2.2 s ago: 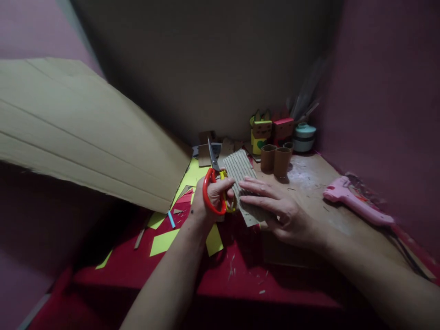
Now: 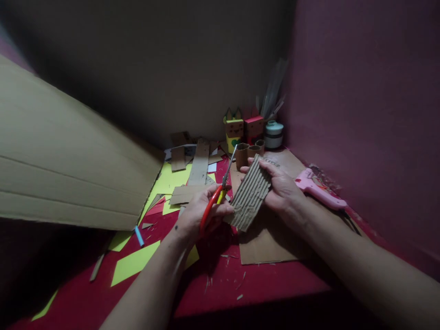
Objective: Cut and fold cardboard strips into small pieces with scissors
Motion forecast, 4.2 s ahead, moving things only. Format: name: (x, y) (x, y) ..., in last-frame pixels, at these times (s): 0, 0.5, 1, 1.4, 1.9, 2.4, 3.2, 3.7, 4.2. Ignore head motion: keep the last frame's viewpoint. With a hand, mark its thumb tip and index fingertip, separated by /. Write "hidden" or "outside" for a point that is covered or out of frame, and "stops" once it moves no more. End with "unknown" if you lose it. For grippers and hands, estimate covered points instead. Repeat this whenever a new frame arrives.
scissors with red and yellow handles: (222, 189) (213, 189) (229, 195) (230, 197) (230, 198) (208, 191) (206, 193) (202, 193) (216, 204)
corrugated cardboard strip: (250, 193) (251, 190) (253, 183) (252, 187) (250, 188) (244, 195) (244, 191) (247, 186) (263, 168)
left hand: (236, 207)/(230, 197) (223, 196)/(222, 188) (219, 205)/(221, 180) (212, 208)/(220, 184) (215, 209)/(221, 185) (214, 196)/(213, 182) (227, 208)/(221, 189) (223, 205)/(218, 188) (212, 213)/(219, 197)
right hand: (257, 161)/(251, 161) (259, 159)/(264, 157) (259, 157)/(262, 155) (255, 161)/(259, 159) (254, 163)/(257, 160) (252, 165)/(257, 162) (235, 188)/(237, 181) (233, 191)/(233, 187) (245, 173)/(248, 170)

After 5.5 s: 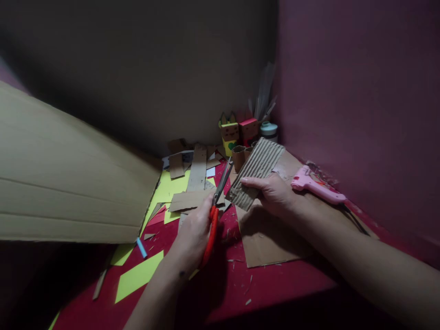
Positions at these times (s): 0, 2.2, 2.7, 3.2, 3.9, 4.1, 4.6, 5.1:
scissors with red and yellow handles: (214, 205) (192, 197) (198, 197) (197, 198) (208, 204) (213, 208) (217, 210) (217, 210)
corrugated cardboard strip: (256, 173) (247, 188) (244, 194) (237, 207) (256, 170) (258, 166) stops
left hand: (219, 216)/(220, 198) (218, 200)/(203, 184) (221, 201)/(211, 184) (218, 199)/(211, 186) (221, 211)/(218, 192) (223, 216)/(221, 200) (222, 216)/(224, 213) unknown
right hand: (241, 180)/(244, 174) (228, 205)/(217, 200) (230, 215)/(221, 202) (231, 227)/(220, 207) (245, 184)/(257, 187) (247, 180)/(257, 183) stops

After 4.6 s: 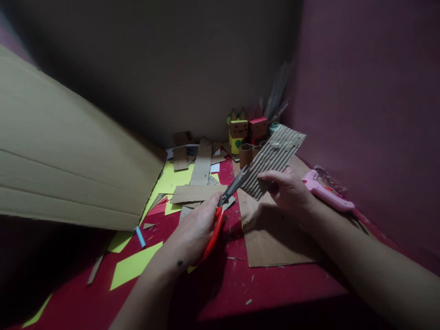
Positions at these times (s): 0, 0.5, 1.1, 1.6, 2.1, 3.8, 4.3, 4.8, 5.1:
corrugated cardboard strip: (271, 162) (270, 163) (270, 165) (270, 164) (264, 168) (260, 174) stops
right hand: (258, 176)/(266, 177) (258, 178)/(265, 178) (257, 177)/(266, 180) (256, 176)/(266, 181) (251, 183)/(255, 183) (245, 190)/(248, 189) (247, 187)/(245, 183) (246, 190)/(249, 190) (245, 190)/(248, 191)

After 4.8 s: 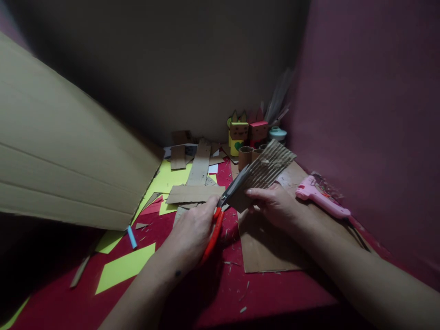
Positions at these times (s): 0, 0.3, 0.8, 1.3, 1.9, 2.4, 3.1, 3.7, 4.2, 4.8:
scissors with red and yellow handles: (218, 207) (219, 207) (198, 189) (209, 193) (205, 191) (210, 192) (214, 195) (212, 195) (210, 194) (221, 207)
corrugated cardboard strip: (261, 175) (261, 175) (256, 178) (250, 188) (247, 190) (248, 196) (251, 201) (251, 197) (250, 193) (258, 208)
right hand: (245, 192)/(248, 193) (244, 193)/(247, 194) (243, 194)/(243, 194) (258, 172)/(259, 164) (264, 166)/(266, 161) (267, 163)/(265, 159) (266, 166)/(268, 164) (272, 157)/(264, 163) (252, 187)/(254, 177) (255, 198)/(236, 179)

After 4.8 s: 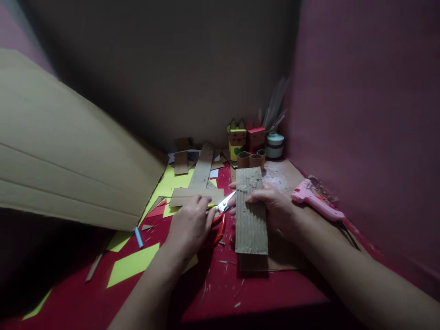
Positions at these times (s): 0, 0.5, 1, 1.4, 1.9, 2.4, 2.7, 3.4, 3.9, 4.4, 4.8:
corrugated cardboard strip: (251, 210) (243, 214) (246, 221) (248, 220) (250, 214) (247, 214) (246, 214) (236, 204) (235, 197) (234, 190) (231, 191)
left hand: (216, 207)/(215, 204) (232, 200)/(232, 205) (228, 196)/(220, 206) (169, 173)/(169, 174) unknown
right hand: (248, 201)/(232, 183) (239, 211)/(237, 205) (234, 209)/(227, 196) (238, 208)/(231, 197) (245, 195)/(228, 196) (243, 197)/(226, 196) (241, 196)/(226, 193) (244, 213)/(228, 185) (239, 214)/(229, 185) (232, 216)/(224, 193) (231, 220)/(221, 198)

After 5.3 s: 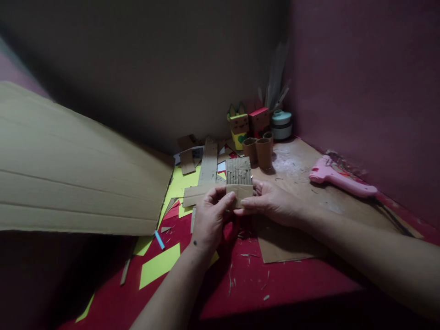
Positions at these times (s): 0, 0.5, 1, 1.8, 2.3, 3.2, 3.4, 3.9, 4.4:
corrugated cardboard strip: (239, 182) (231, 178) (230, 178) (228, 172) (228, 170) (227, 172) (228, 172) (229, 174) (229, 178)
left hand: (236, 193)/(235, 190) (229, 189)/(219, 178) (242, 201)/(237, 188) (237, 194)/(236, 198) (236, 194)/(231, 198) (236, 193)/(221, 190) (237, 192)/(229, 185) (238, 193)/(235, 190) (241, 195)/(243, 199)
right hand: (239, 207)/(232, 188) (239, 200)/(246, 191) (243, 191)/(248, 193) (241, 190)/(250, 196) (238, 189)/(249, 195) (237, 189)/(249, 194) (238, 189)/(249, 194) (238, 189)/(251, 194) (238, 191)/(254, 187)

